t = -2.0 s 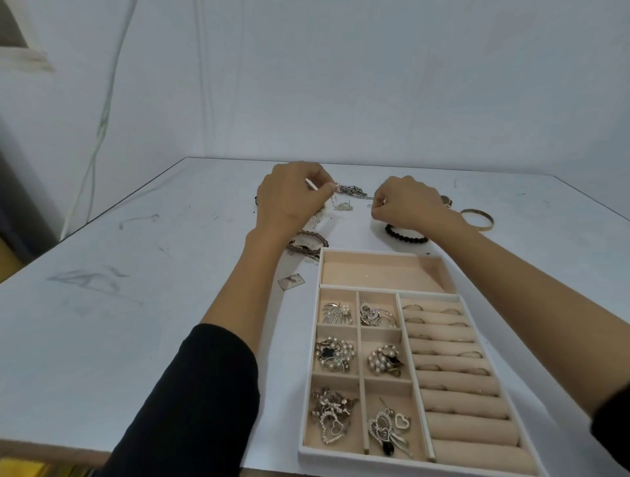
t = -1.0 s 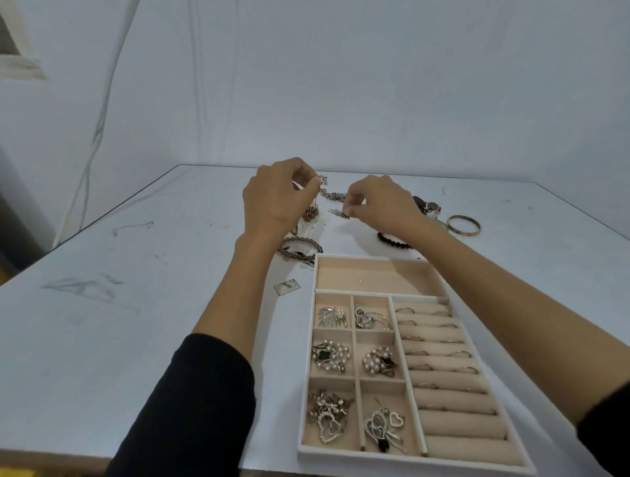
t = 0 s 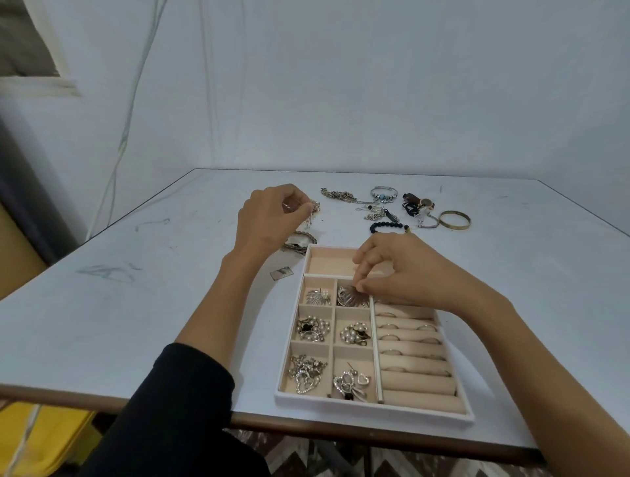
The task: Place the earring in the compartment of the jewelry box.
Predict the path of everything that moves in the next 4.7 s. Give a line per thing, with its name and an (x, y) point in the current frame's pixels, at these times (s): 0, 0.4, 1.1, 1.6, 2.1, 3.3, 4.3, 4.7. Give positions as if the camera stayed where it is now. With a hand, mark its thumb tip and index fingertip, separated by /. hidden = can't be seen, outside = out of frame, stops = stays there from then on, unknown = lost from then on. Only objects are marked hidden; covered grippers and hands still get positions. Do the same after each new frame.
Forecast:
small silver earring: (314, 210) (311, 211) (321, 216) (324, 271) (318, 298) stops
left hand: (311, 204)/(309, 207) (308, 206)/(307, 209) (321, 213)/(318, 215) (325, 269)/(319, 271) (326, 287)/(317, 289) (313, 219)/(317, 214) (315, 224)/(313, 221) (313, 224)/(313, 227)
right hand: (355, 284)/(353, 280) (355, 283)/(350, 284) (442, 309)/(445, 274) (441, 307)/(446, 273) (442, 307)/(445, 272) (441, 307)/(446, 270) (394, 210)/(397, 215) (391, 213)/(393, 210)

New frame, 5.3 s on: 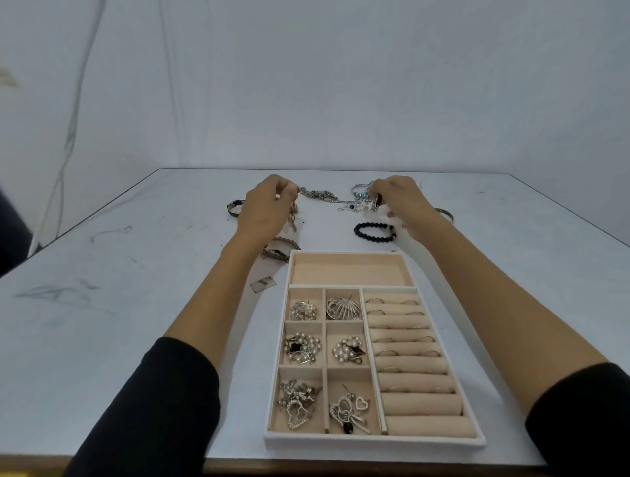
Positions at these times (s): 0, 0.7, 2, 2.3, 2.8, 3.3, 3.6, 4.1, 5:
gold chain earring: (293, 212) (292, 222) hidden (356, 329) (353, 349) (356, 353) (348, 347) (348, 347) hidden
silver and black chain earring: (371, 202) (389, 232) (427, 273) (426, 275) (424, 279) (422, 280) (417, 289) (384, 305) (351, 407)
left hand: (290, 183)/(295, 191) (286, 145)/(297, 148) (381, 236)/(395, 263) (366, 259)/(372, 284) (378, 314)/(372, 330) (368, 339)/(366, 334) (271, 298)/(278, 282) (266, 311)/(262, 276) (267, 314)/(265, 280)
right hand: (372, 186)/(379, 194) (379, 215)/(362, 207) (394, 241)/(376, 242) (392, 244)/(377, 245) (389, 248)/(374, 249) (388, 250)/(372, 252) (381, 257)/(363, 252) (354, 280)/(339, 274) (343, 366)/(324, 348)

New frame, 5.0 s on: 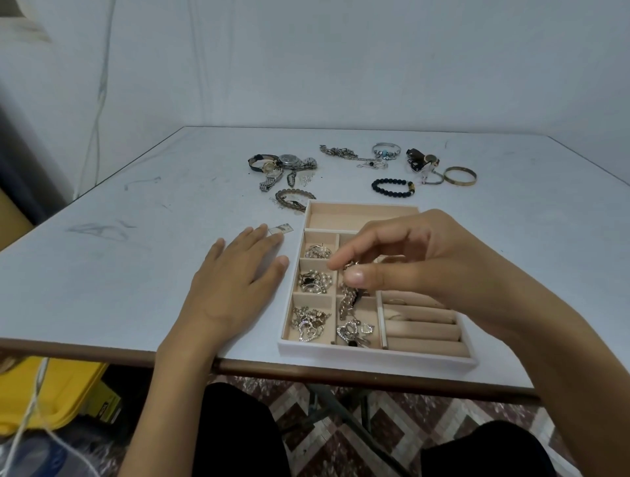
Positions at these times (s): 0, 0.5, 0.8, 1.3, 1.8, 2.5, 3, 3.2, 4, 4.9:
silver and black chain earring: (349, 296) (350, 319) (352, 330) (352, 332) (352, 332) (354, 321) (356, 320) (356, 320) (353, 327) (353, 327)
left hand: (283, 253)/(282, 225) (282, 256)/(282, 227) (282, 257)/(283, 228) (283, 256)/(283, 229) (283, 258)/(283, 229) (282, 257)/(283, 231) (283, 258)/(284, 230) (283, 258)/(283, 229) (285, 259)/(283, 231) (283, 220)/(285, 223)
right hand: (348, 284)/(332, 269) (347, 318)/(336, 302) (344, 324)/(340, 318) (336, 326)/(335, 317) (342, 327)/(336, 321) (336, 338)/(330, 315) (331, 337)/(329, 313) (329, 337)/(326, 311) (366, 227)/(365, 237) (404, 162)/(383, 152)

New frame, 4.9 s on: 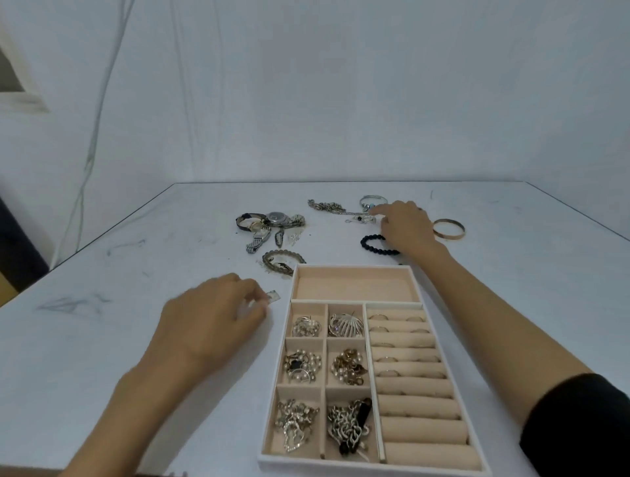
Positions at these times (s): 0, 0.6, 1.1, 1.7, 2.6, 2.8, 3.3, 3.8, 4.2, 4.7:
black-stone dangle earring: (359, 218) (359, 218) (373, 212) (350, 208) (337, 218) (340, 220) (339, 225) (331, 209) (319, 190) (290, 234)
silver hoop earring: (369, 219) (369, 219) (377, 210) (354, 212) (341, 226) (344, 228) (341, 224) (341, 227) (347, 234) (346, 241)
left hand: (268, 292)/(270, 292) (349, 217)/(359, 208) (357, 217)/(357, 216) (340, 185)/(340, 189) (327, 196)/(327, 198) (320, 204)/(326, 197) (328, 224)/(340, 206) (320, 202)/(324, 196) (304, 185)/(306, 177) (277, 226)/(276, 214)
right hand: (391, 217)/(369, 207) (382, 217)/(383, 219) (388, 207)/(382, 206) (359, 205)/(355, 210) (341, 219)/(337, 225) (341, 220)/(339, 226) (341, 218)/(338, 223) (350, 222)/(342, 216) (352, 231)/(349, 222) (356, 240)/(351, 232)

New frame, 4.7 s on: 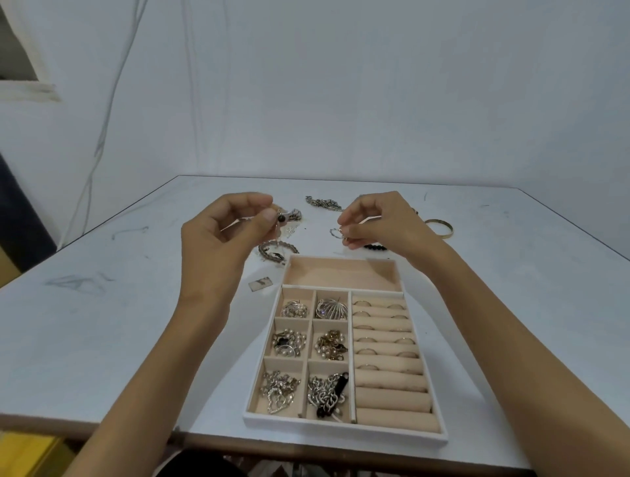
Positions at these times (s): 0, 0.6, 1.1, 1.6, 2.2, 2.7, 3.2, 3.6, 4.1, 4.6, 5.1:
black-stone dangle earring: (282, 220) (272, 260) (270, 261) (271, 261) (265, 284) (280, 374) (285, 386) (285, 382) (289, 388) (293, 394) (294, 395)
silver hoop earring: (337, 233) (299, 301) (283, 339) (289, 341) stops
left hand: (271, 213)/(270, 202) (261, 252)/(260, 239) (259, 254)/(257, 242) (259, 255)/(257, 242) (253, 279)/(250, 264) (278, 370)/(272, 355) (293, 387)/(295, 376) (286, 377)/(297, 366) (288, 396)/(280, 397) (295, 390)/(295, 382) (298, 348)/(297, 348)
right hand: (346, 233)/(342, 225) (307, 305)/(303, 295) (292, 337)/(282, 329) (381, 281)/(360, 266) (417, 324)/(400, 292) stops

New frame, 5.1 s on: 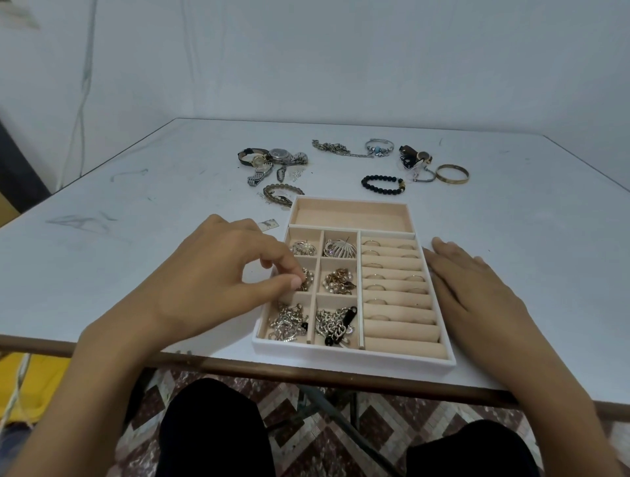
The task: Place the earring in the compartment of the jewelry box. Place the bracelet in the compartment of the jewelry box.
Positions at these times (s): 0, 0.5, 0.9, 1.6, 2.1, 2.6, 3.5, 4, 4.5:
black beaded bracelet: (383, 185) (383, 185) (383, 185) (379, 184) (404, 168) (345, 187) (337, 233) (345, 238) (339, 244)
gray-brown beaded bracelet: (282, 195) (282, 195) (289, 191) (276, 179) (283, 169) (282, 167) (284, 173) stops
left hand: (307, 279)/(306, 282) (286, 188)/(295, 189) (278, 197)/(285, 197) (278, 159)/(282, 158) (279, 146)/(284, 141) (280, 145)/(284, 141) (283, 148)/(287, 144) stops
right hand: (428, 265)/(411, 234) (429, 265)/(411, 232) (434, 251)/(413, 239) (389, 193)/(391, 192) (405, 146)/(411, 145) (351, 155)/(340, 145) (337, 221)/(331, 209) (349, 229)/(325, 216) (348, 236)/(325, 233)

